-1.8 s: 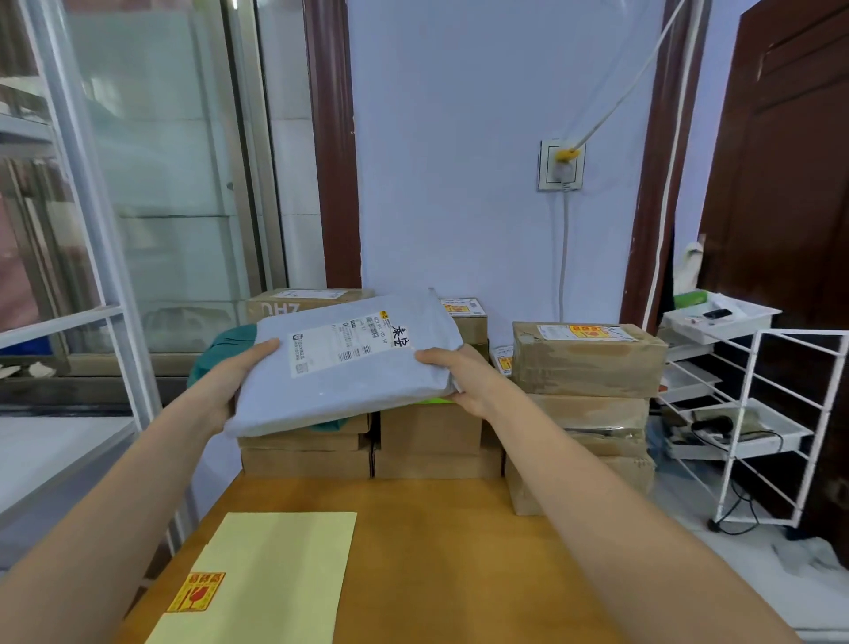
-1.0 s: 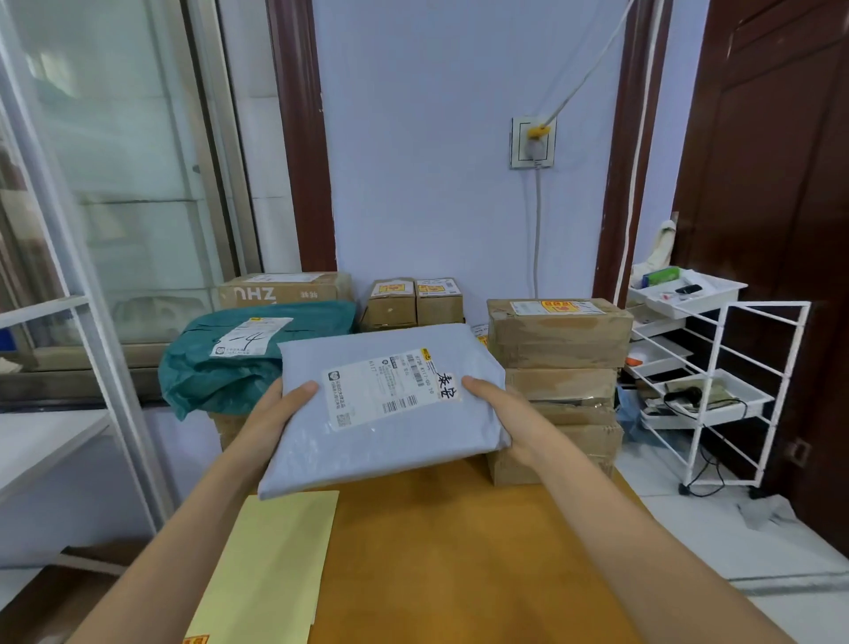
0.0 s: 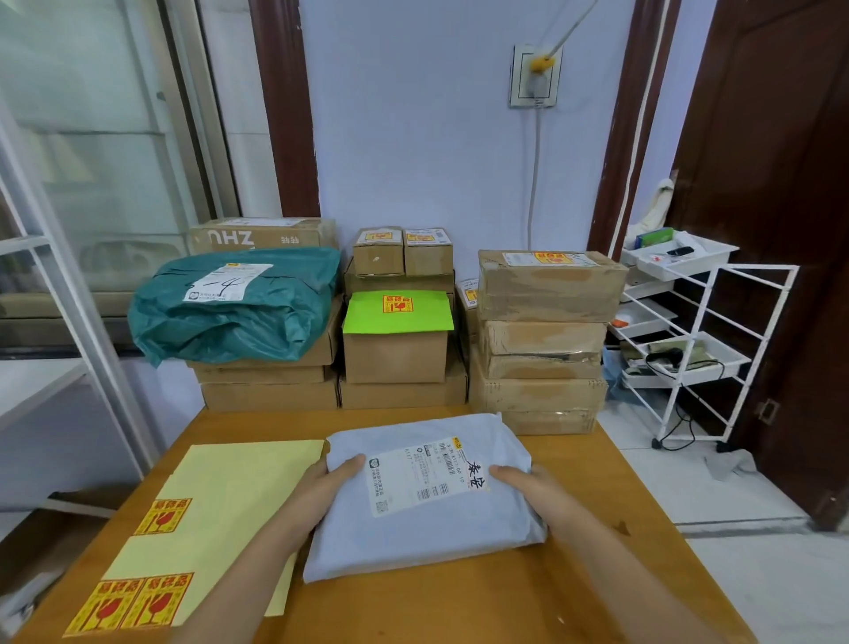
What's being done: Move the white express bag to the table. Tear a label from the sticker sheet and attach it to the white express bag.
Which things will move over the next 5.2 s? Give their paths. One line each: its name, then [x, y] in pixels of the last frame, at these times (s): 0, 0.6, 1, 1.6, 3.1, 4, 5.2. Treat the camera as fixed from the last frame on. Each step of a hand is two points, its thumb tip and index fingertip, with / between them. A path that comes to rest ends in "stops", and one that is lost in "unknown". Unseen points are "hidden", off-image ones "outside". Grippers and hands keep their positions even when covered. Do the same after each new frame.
white express bag: [424, 491] [438, 495] [440, 495] [450, 496] [551, 485] stops
yellow sticker sheet: [212, 528] [212, 528] [212, 528] [223, 521] [384, 485] [376, 489] [376, 490]
red and yellow fragile label: [105, 605] [105, 605] [105, 605] [105, 605] hidden hidden [307, 535]
left hand: [366, 458]/[373, 461] [370, 458]/[363, 474] [354, 465]/[341, 455] [301, 534]/[295, 517] [327, 534]/[347, 512] [314, 531]/[345, 531] [304, 525]/[318, 513]
right hand: [488, 470]/[486, 471] [504, 474]/[520, 498] [518, 480]/[518, 484] [532, 478]/[531, 488] [355, 530]/[354, 501] [349, 562]/[353, 514] [354, 540]/[356, 508]

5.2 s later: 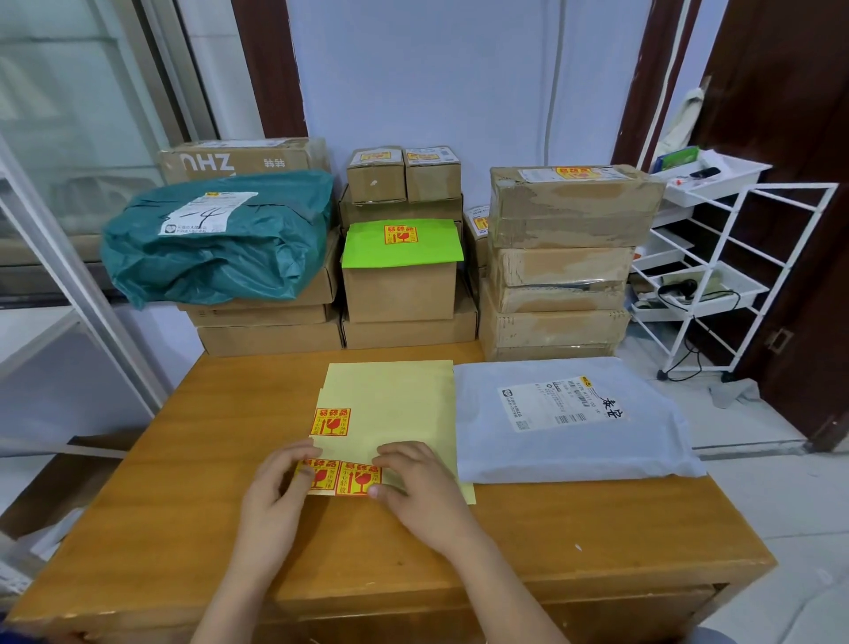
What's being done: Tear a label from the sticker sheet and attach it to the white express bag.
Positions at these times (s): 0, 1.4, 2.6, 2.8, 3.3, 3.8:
white express bag: [570, 420] [570, 420] [575, 424] [562, 424] [570, 455] [542, 468]
red and yellow fragile label: [318, 475] [312, 459] [557, 404] [598, 418] [629, 420] [557, 395]
left hand: [315, 465]/[328, 454] [295, 460]/[306, 456] [509, 421]/[506, 393] [511, 409]/[503, 375] [517, 457]/[517, 462] [529, 502]/[522, 511]
right hand: [367, 479]/[367, 447] [360, 494]/[365, 450] [553, 401]/[547, 419] [597, 417]/[601, 438] [627, 413]/[631, 438] [559, 385]/[552, 405]

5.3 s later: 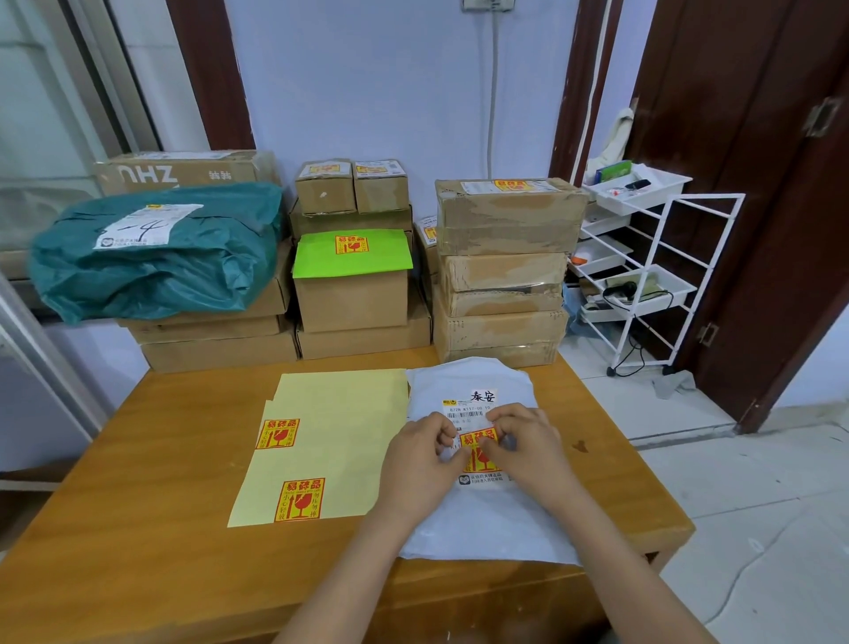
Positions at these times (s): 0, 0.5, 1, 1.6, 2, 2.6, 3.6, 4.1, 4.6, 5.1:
white express bag: [483, 461] [480, 461] [481, 460] [484, 458] [482, 458] [482, 457] [465, 452] [451, 448] [530, 439] [517, 414]
red and yellow fragile label: [480, 450] [478, 451] [478, 454] [480, 453] [478, 453] [478, 453] [486, 389] stops
left hand: [466, 448]/[454, 441] [467, 452]/[454, 439] [465, 454]/[454, 438] [472, 442]/[451, 432] [466, 433]/[448, 427] [466, 455]/[452, 434] [438, 468]/[403, 419] [416, 454]/[397, 410] [496, 451]/[484, 404] [513, 483]/[494, 420]
right hand: [478, 440]/[500, 452] [475, 441]/[495, 448] [498, 432]/[493, 424] [478, 457]/[482, 414] [483, 436]/[484, 404] [489, 453]/[484, 416] [502, 451]/[497, 435] [504, 439]/[499, 424] [581, 429]/[591, 423] [576, 434]/[605, 432]

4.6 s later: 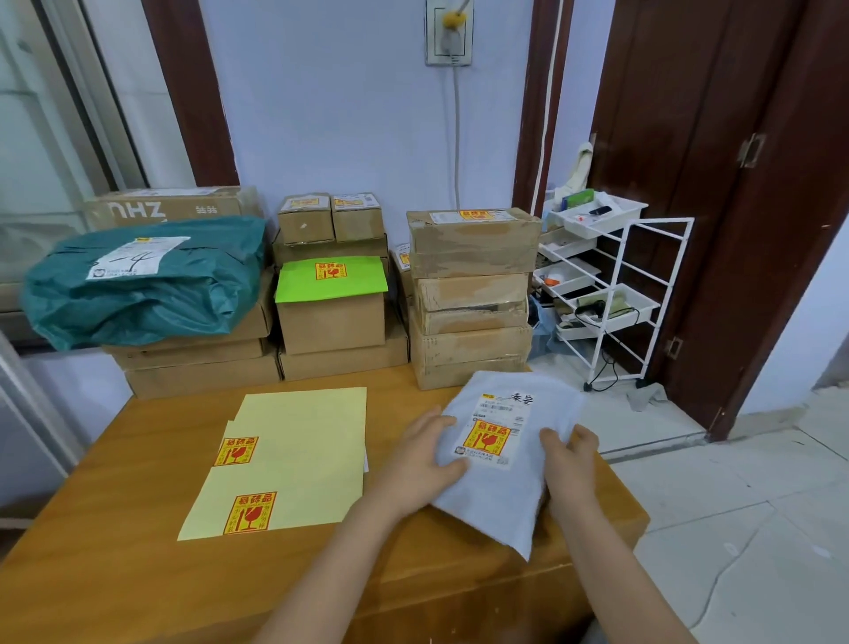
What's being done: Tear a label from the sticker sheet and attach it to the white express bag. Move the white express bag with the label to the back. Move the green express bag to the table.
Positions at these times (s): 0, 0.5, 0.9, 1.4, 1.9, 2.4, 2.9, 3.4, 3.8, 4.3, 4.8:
white express bag: [504, 449] [491, 425] [481, 416] [479, 410] [481, 399] stops
green express bag: [146, 281] [146, 281] [146, 281] [146, 281] [146, 281] [146, 281] [159, 276] [157, 276] [153, 260] [217, 275] [344, 295]
left hand: [467, 456]/[456, 413] [484, 485]/[465, 428] [444, 450]/[446, 410] [449, 447]/[437, 402] [357, 381]/[348, 358] [96, 288]/[76, 277] [81, 261]/[40, 260] [62, 232]/[52, 266] [25, 222]/[33, 244] [82, 233]/[104, 252] [238, 271]/[253, 279]
right hand: [544, 432]/[554, 427] [540, 438]/[567, 435] [519, 437]/[521, 416] [518, 424]/[518, 405] [407, 392]/[401, 385] [288, 309]/[285, 298] [209, 257]/[236, 236] [196, 249]/[220, 239] [215, 240]/[232, 225] [311, 247]/[309, 239] [441, 262]/[452, 251]

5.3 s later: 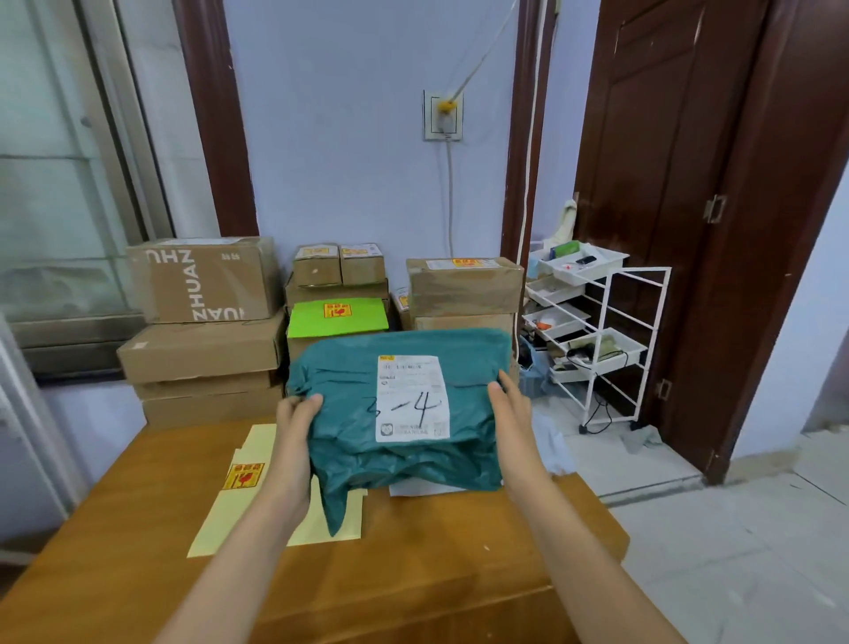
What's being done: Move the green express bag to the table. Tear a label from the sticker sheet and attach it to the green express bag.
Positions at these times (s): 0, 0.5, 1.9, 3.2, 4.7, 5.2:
green express bag: [402, 412] [415, 480] [455, 506] [470, 505] stops
yellow sticker sheet: [259, 491] [259, 491] [259, 491] [295, 479] stops
left hand: [318, 392]/[320, 396] [338, 463]/[337, 463] [393, 489]/[378, 477] [240, 521]/[233, 495] [251, 519]/[249, 497] [251, 517]/[249, 498]
right hand: [490, 380]/[495, 363] [496, 445]/[491, 431] [537, 467]/[526, 460] [273, 524]/[283, 494] stops

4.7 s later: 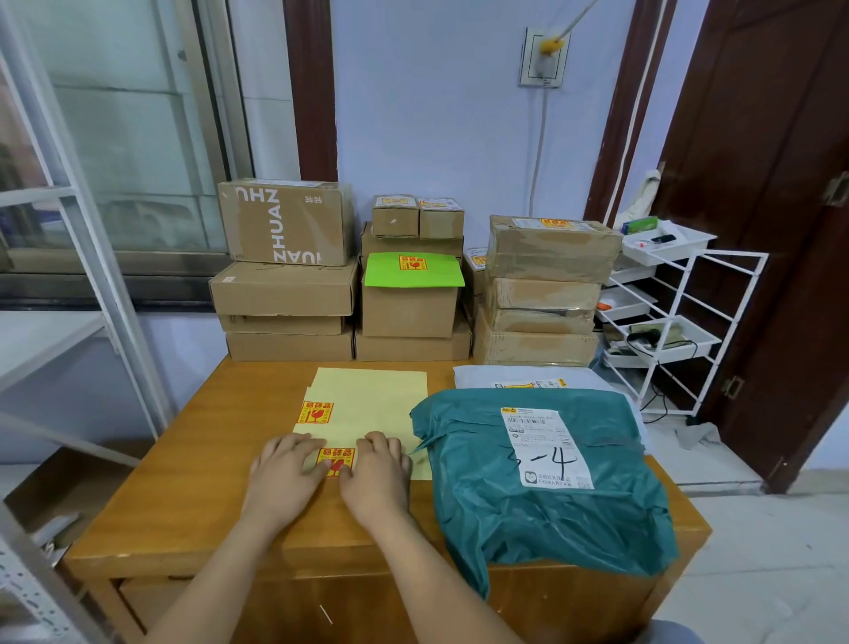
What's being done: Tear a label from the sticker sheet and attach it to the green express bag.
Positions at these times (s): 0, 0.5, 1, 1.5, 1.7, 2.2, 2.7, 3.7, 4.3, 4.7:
left hand: [327, 452]/[324, 433] [327, 451]/[324, 433] [326, 453]/[325, 436] [325, 452]/[325, 432] [325, 453]/[328, 435] [326, 451]/[322, 428] [326, 453]/[323, 436] [319, 445]/[317, 441] [316, 450]/[315, 449] [311, 452]/[315, 452]

